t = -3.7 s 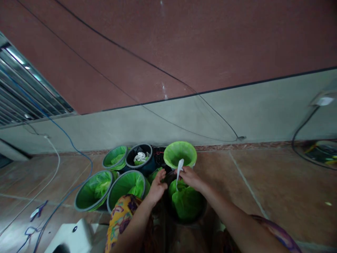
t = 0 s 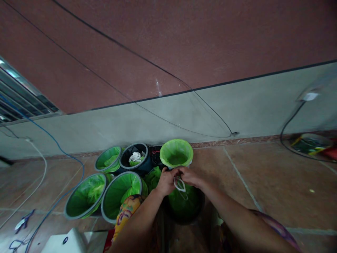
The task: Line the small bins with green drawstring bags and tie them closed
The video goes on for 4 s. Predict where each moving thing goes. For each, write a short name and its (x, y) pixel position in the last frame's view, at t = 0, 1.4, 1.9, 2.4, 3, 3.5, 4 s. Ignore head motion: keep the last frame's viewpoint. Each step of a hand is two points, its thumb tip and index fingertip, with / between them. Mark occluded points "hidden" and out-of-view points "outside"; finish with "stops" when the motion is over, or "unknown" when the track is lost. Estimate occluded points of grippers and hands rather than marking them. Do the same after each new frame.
filled green drawstring bag: (183, 200) (182, 193) (181, 193) (183, 195) (182, 193) (182, 196) (182, 196)
left hand: (177, 181)/(181, 177) (170, 175)/(169, 178) (177, 172)/(174, 172) (181, 175)/(180, 177) (180, 174)/(176, 174) (177, 176)/(177, 173) (177, 175)/(179, 167)
right hand: (179, 176)/(173, 177) (183, 169)/(181, 173) (180, 170)/(180, 172) (181, 165)/(176, 162) (182, 174)/(181, 176) (183, 178)/(180, 180) (179, 174)/(179, 179)

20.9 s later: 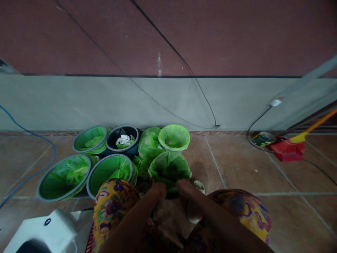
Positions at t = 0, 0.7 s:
left hand: (164, 196)/(165, 193) (159, 188)/(164, 179)
right hand: (180, 190)/(178, 190) (172, 186)/(169, 182)

